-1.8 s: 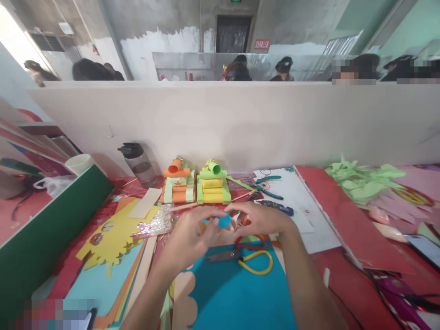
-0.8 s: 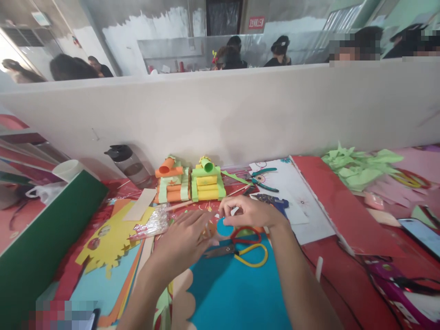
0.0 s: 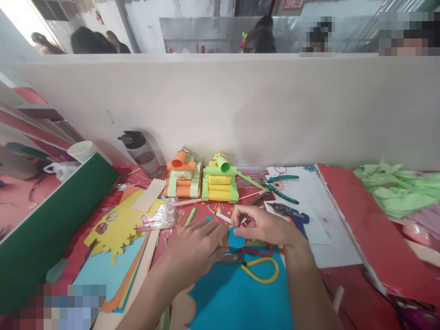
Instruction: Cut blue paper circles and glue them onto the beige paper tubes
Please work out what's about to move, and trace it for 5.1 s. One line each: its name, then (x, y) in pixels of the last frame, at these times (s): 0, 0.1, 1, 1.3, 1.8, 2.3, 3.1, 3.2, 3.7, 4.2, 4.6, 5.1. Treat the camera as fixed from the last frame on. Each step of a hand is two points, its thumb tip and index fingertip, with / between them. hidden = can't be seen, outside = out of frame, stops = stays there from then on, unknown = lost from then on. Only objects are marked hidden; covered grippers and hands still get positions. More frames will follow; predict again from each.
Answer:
blue paper circle: (236, 238) (236, 238) (219, 235) stops
blue hot glue gun: (294, 215) (294, 215) (294, 215) (294, 215) (294, 215) (294, 215) (294, 215) (294, 215) (294, 216) (295, 216) (297, 210) (306, 184)
left hand: (225, 246)/(224, 240) (222, 245)/(221, 244) (212, 244)/(216, 235) (215, 241)/(215, 239) (217, 244)/(218, 236) (217, 243)/(216, 235) (217, 246)/(216, 242) (216, 245)/(216, 241) (217, 246)/(217, 238) (216, 243)/(219, 236) stops
right hand: (232, 233)/(237, 227) (231, 234)/(236, 227) (217, 228)/(219, 224) (218, 230)/(220, 224) (220, 235)/(222, 226) (221, 232)/(223, 228) (241, 226)/(243, 225) (248, 223)/(251, 224) (292, 228)/(311, 236) (291, 228)/(311, 235) (297, 224)/(315, 229) (311, 201)/(305, 204)

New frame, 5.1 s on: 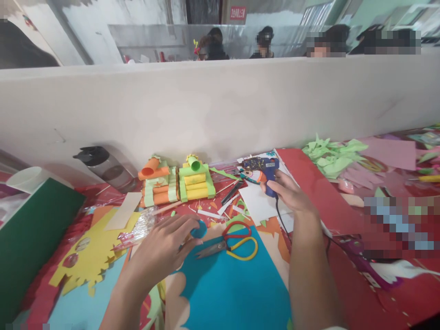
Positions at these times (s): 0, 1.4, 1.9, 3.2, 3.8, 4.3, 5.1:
blue paper circle: (199, 229) (191, 223) (191, 223) (191, 223) hidden hidden hidden
blue paper circle: hidden (189, 209) (189, 209) (158, 226) (179, 227) stops
blue hot glue gun: (263, 167) (258, 184) (257, 186) (238, 200) (223, 212) (223, 214) (225, 209)
left hand: (197, 238)/(199, 229) (182, 227)/(183, 228) (179, 211)/(186, 207) (159, 220)/(160, 225) (181, 226)/(177, 230) (183, 226)/(180, 229) (181, 225)/(177, 231)
right hand: (266, 179)/(264, 183) (244, 196)/(249, 201) (245, 198)/(242, 199) (235, 211)/(240, 218) (218, 222)/(217, 214) (217, 224)/(222, 222) (219, 220)/(221, 214)

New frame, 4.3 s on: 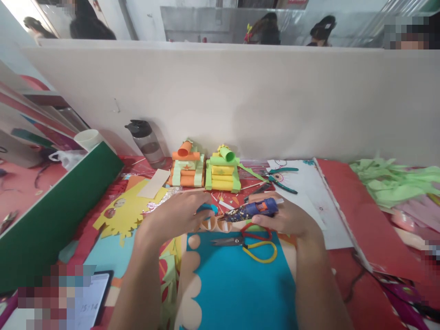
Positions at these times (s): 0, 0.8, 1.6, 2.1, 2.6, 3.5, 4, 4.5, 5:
blue hot glue gun: (256, 210) (260, 205) (265, 202) (276, 200) (282, 194) (269, 201) (252, 205) (254, 203) (256, 202)
right hand: (248, 218)/(251, 217) (251, 215)/(252, 209) (258, 210)/(262, 208) (267, 208)/(267, 204) (277, 199)/(267, 195) (267, 208)/(263, 205) (248, 211)/(252, 208) (248, 209)/(251, 207) (252, 207)/(254, 203)

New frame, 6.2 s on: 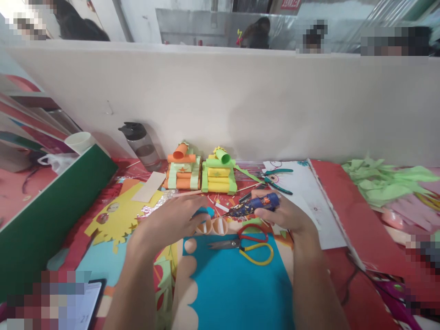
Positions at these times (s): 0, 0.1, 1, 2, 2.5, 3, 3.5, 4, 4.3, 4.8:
blue hot glue gun: (256, 204) (258, 205) (263, 208) (263, 213) (259, 215) (263, 214) (260, 216) (253, 217) (251, 215) (248, 212)
right hand: (252, 211)/(257, 209) (253, 212)/(259, 211) (257, 215)/(267, 213) (259, 222)/(265, 216) (256, 226)/(263, 219) (260, 224)/(269, 217) (254, 226)/(267, 219) (247, 228)/(260, 218) (245, 225)/(258, 217) (241, 221)/(254, 214)

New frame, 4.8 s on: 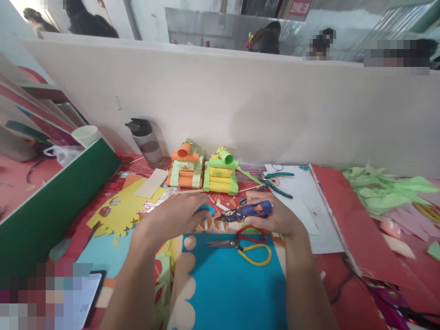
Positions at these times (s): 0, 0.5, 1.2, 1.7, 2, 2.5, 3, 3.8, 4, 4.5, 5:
blue hot glue gun: (249, 212) (250, 215) (255, 217) (258, 218) (264, 216) (265, 213) (266, 215) (261, 212) (260, 212) stops
right hand: (242, 220)/(255, 214) (246, 226)/(258, 218) (248, 228)/(262, 221) (251, 228)/(266, 222) (257, 224)/(272, 220) (260, 220)/(272, 217) (260, 223)/(272, 219) (255, 220)/(269, 215) (253, 219)/(268, 215) (252, 220)/(267, 218) (253, 222)/(267, 218)

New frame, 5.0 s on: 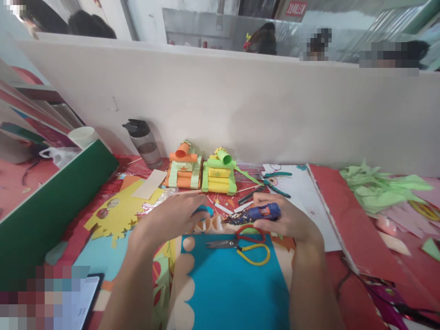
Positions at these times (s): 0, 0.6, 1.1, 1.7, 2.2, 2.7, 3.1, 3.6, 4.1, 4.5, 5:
blue hot glue gun: (256, 214) (256, 214) (262, 217) (260, 211) (264, 216) (252, 218) (247, 215) (249, 210) (258, 210) (263, 212) (261, 219)
right hand: (251, 222)/(265, 218) (248, 221)/(264, 219) (255, 228)/(271, 222) (254, 218)/(270, 215) (258, 224)/(273, 221) (245, 228)/(260, 223) (241, 225)/(254, 219) (242, 218)/(257, 215) (251, 216)/(267, 215) (256, 219)/(271, 217) (254, 230)/(270, 222)

